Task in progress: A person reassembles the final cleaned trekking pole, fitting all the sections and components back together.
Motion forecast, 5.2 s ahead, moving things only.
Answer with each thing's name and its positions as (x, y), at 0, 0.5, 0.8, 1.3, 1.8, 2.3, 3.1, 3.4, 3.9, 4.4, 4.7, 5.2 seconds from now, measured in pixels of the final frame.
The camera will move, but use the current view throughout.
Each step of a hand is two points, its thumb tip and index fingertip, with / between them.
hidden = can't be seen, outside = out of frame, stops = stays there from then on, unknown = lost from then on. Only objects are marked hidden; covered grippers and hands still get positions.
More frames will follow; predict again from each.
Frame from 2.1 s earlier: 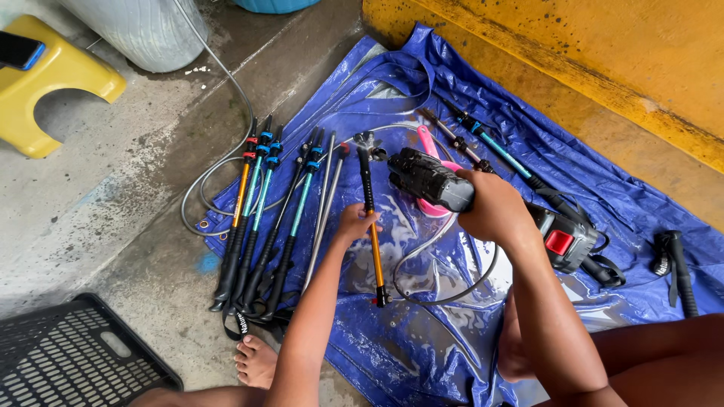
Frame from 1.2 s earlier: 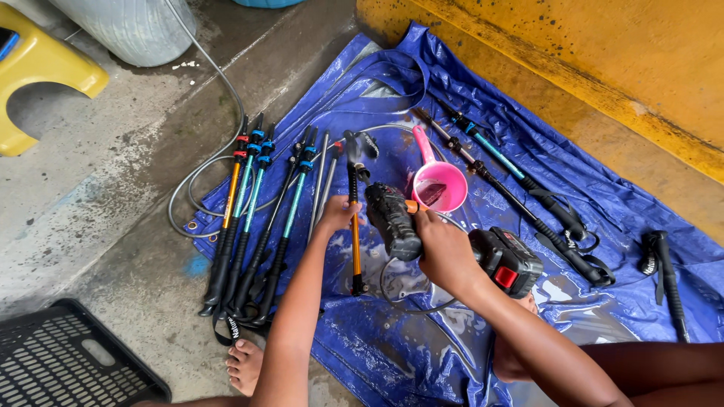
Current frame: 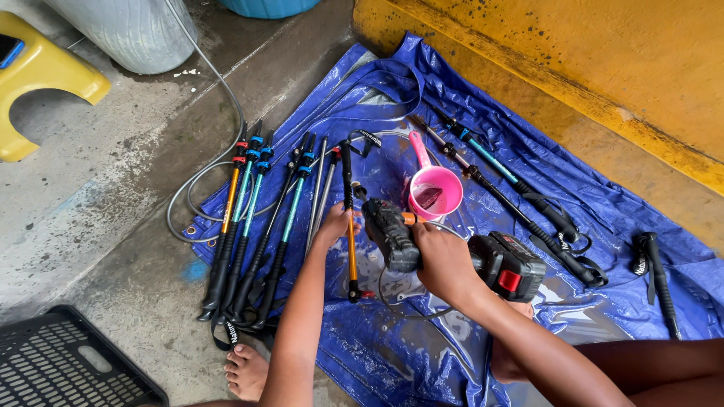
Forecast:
black cordless pressure washer gun: (436, 249) (441, 237) (443, 229) (440, 231) (443, 250) (443, 250) (449, 248) (446, 232) (457, 254) (453, 233) (438, 242) (448, 252)
orange trekking pole section with black grip: (350, 220) (348, 226) (357, 239) (365, 244) (353, 223) (344, 221) (353, 232) (357, 235) (353, 224) (349, 217) (352, 215) (358, 223)
left hand: (350, 209)/(347, 200) (352, 207)/(357, 210) (357, 222)/(365, 226) (365, 229)/(371, 237) (349, 208)/(356, 211) (342, 199)/(350, 198) (356, 212)/(354, 210) (359, 218)/(359, 218) (351, 208)/(354, 203) (354, 207)/(348, 186) (354, 205)/(354, 188) (360, 215)/(360, 196)
right hand: (434, 268)/(420, 239) (437, 254)/(427, 223) (438, 242)/(429, 210) (437, 248)/(426, 218) (440, 269)/(425, 239) (445, 269)/(428, 236) (451, 266)/(432, 239) (441, 250)/(429, 221) (455, 272)/(433, 242) (449, 251)/(434, 221) (433, 256)/(429, 229) (445, 258)/(438, 251)

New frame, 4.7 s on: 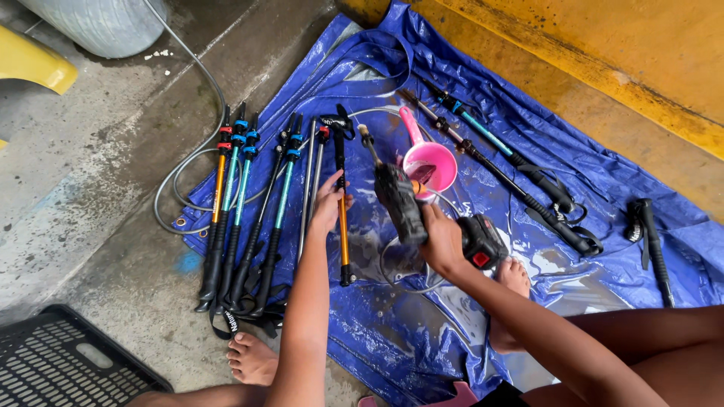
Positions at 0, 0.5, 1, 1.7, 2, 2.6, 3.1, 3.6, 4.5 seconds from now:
black cordless pressure washer gun: (430, 224) (441, 232) (448, 223) (457, 227) stops
orange trekking pole section with black grip: (342, 199) (348, 207) (355, 210) (364, 187) (366, 178) (379, 207) (372, 230) (353, 258) (353, 249)
silver pole section with red clamp: (313, 197) (313, 197) (313, 197) (313, 197) (313, 197) (311, 196) (331, 205) (344, 151) (333, 101)
left hand: (343, 189)/(342, 171) (350, 199)/(349, 180) (359, 202)/(360, 183) (360, 181)/(351, 171) (372, 187)/(368, 184) (326, 207)/(311, 202) (335, 207)/(327, 213) (342, 158)/(336, 148) (349, 160)/(351, 148)
right hand: (425, 238)/(420, 211) (438, 238)/(431, 231) (454, 235)/(443, 224) (386, 196)/(384, 165) (419, 143)/(368, 140) (378, 167)/(373, 170) (364, 195)/(360, 199) (350, 223)/(342, 231) (356, 183)/(351, 191)

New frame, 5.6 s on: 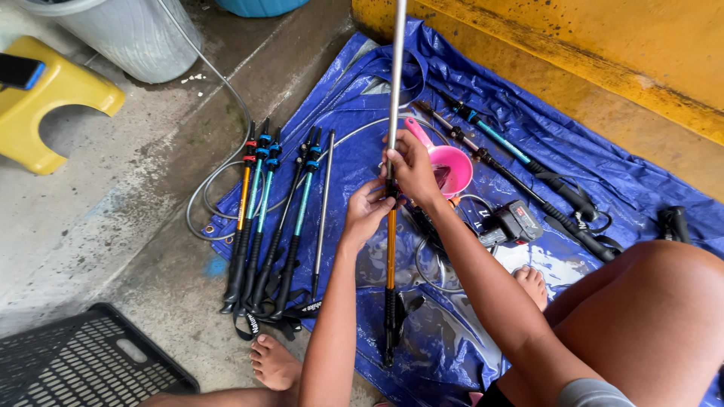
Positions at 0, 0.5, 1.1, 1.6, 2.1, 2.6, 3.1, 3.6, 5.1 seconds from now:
orange trekking pole section with black grip: (391, 271) (389, 270) (388, 270) (391, 268) (393, 256) (393, 246) (383, 259) stops
silver pole section with red clamp: (396, 85) (392, 87) (376, 84) (380, 76) (388, 55) (339, 83) (361, 77) (353, 86) (326, 94)
left hand: (400, 197)/(392, 176) (397, 200)/(387, 171) (392, 195)/(380, 170) (390, 199)/(399, 189) (394, 196)/(393, 196) (375, 186)/(373, 181) (376, 195)/(377, 189) (380, 193)/(378, 187) (378, 198)/(374, 179)
right hand: (387, 150)/(382, 140) (383, 149)/(379, 141) (377, 156)/(375, 149) (381, 152)/(375, 144) (396, 128)/(388, 121) (372, 167)/(376, 175) (381, 179)/(381, 179) (385, 174)/(385, 172) (377, 175)/(379, 185)

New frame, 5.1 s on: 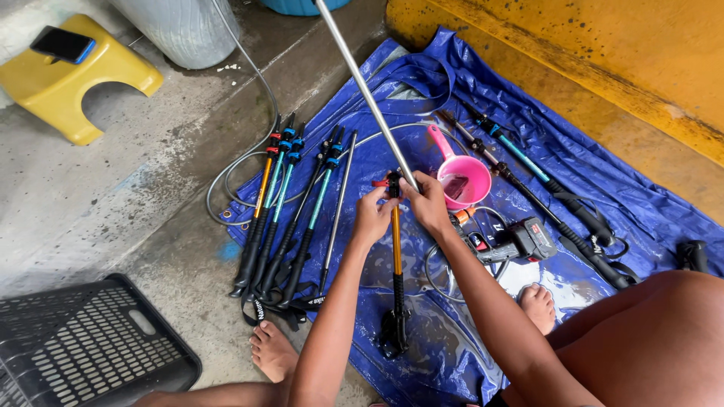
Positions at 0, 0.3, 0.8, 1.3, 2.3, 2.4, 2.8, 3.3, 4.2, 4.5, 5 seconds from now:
orange trekking pole section with black grip: (397, 260) (398, 260) (400, 261) (401, 262) (400, 263) (400, 264) (398, 265) (399, 265) (400, 272) (405, 282) (407, 285)
silver pole section with red clamp: (365, 90) (395, 92) (418, 90) (435, 88) (436, 91) (425, 94) (398, 96) (414, 94) (423, 91) (432, 95) (441, 97)
left hand: (397, 199)/(394, 181) (400, 196)/(394, 184) (403, 197)/(400, 180) (403, 199)/(399, 176) (402, 200)/(397, 178) (401, 199)/(397, 178) (396, 198)/(392, 176) (398, 201)/(392, 176) (399, 194)/(407, 197) (421, 211)/(424, 222) (419, 217)/(419, 213)
right hand: (399, 176)/(400, 187) (401, 186)/(402, 182) (405, 186)/(408, 177) (403, 182)/(410, 175) (411, 175)/(413, 183) (409, 172)/(408, 187) (403, 185)/(405, 187) (404, 183)/(404, 180) (429, 156)/(414, 166) (436, 149)/(416, 154) (440, 145)/(418, 138)

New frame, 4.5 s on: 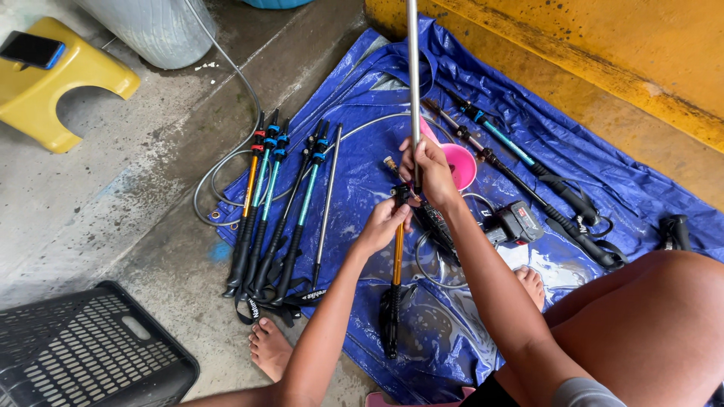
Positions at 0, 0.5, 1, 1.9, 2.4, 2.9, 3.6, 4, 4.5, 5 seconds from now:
orange trekking pole section with black grip: (397, 272) (399, 275) (402, 281) (396, 278) (390, 275) (399, 284) (404, 288) stops
silver pole section with red clamp: (414, 84) (422, 86) (419, 89) (416, 91) (399, 90) (398, 90) (418, 87) (406, 86) (426, 78) (413, 85)
left hand: (409, 201)/(413, 212) (408, 207)/(408, 203) (411, 213)/(409, 198) (401, 208)/(401, 191) (392, 204)/(391, 184) (399, 214)/(399, 196) (408, 213)/(412, 199) (407, 215)/(401, 195) (402, 207)/(412, 195) (398, 191)/(400, 215)
right hand: (421, 138)/(401, 145) (424, 134)/(402, 128) (415, 140)/(398, 135) (407, 143)/(399, 152) (399, 158)/(392, 170) (404, 140)/(388, 135) (416, 118)/(395, 115) (400, 109)/(398, 136) (421, 105)/(417, 131) (411, 112)/(404, 136)

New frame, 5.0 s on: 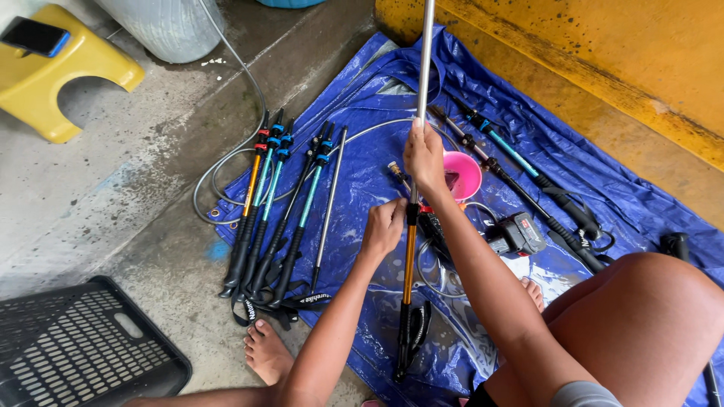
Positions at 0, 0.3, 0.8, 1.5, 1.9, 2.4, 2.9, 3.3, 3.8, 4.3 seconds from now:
orange trekking pole section with black grip: (407, 291) (406, 291) (403, 288) (406, 279) (400, 279) (398, 275) stops
silver pole section with red clamp: (423, 90) (420, 88) (405, 98) (411, 96) (409, 96) (409, 111) (410, 129) (400, 145) (398, 161) (398, 173)
left hand: (402, 196)/(403, 221) (417, 211)/(416, 205) (411, 204)/(408, 198) (418, 204)/(415, 199) (407, 197)/(408, 194) (406, 196)/(407, 191) (409, 196)/(409, 189) (405, 198)/(401, 184) (403, 207)/(398, 178) (401, 190)/(401, 185)
right hand: (419, 117)/(411, 141) (411, 124)/(408, 139) (399, 152)/(399, 160) (407, 162)/(404, 158) (404, 140)/(397, 152) (408, 139)/(397, 146) (407, 137)/(395, 144) (394, 162)/(394, 177) (400, 168)/(394, 178) (388, 155)/(383, 164)

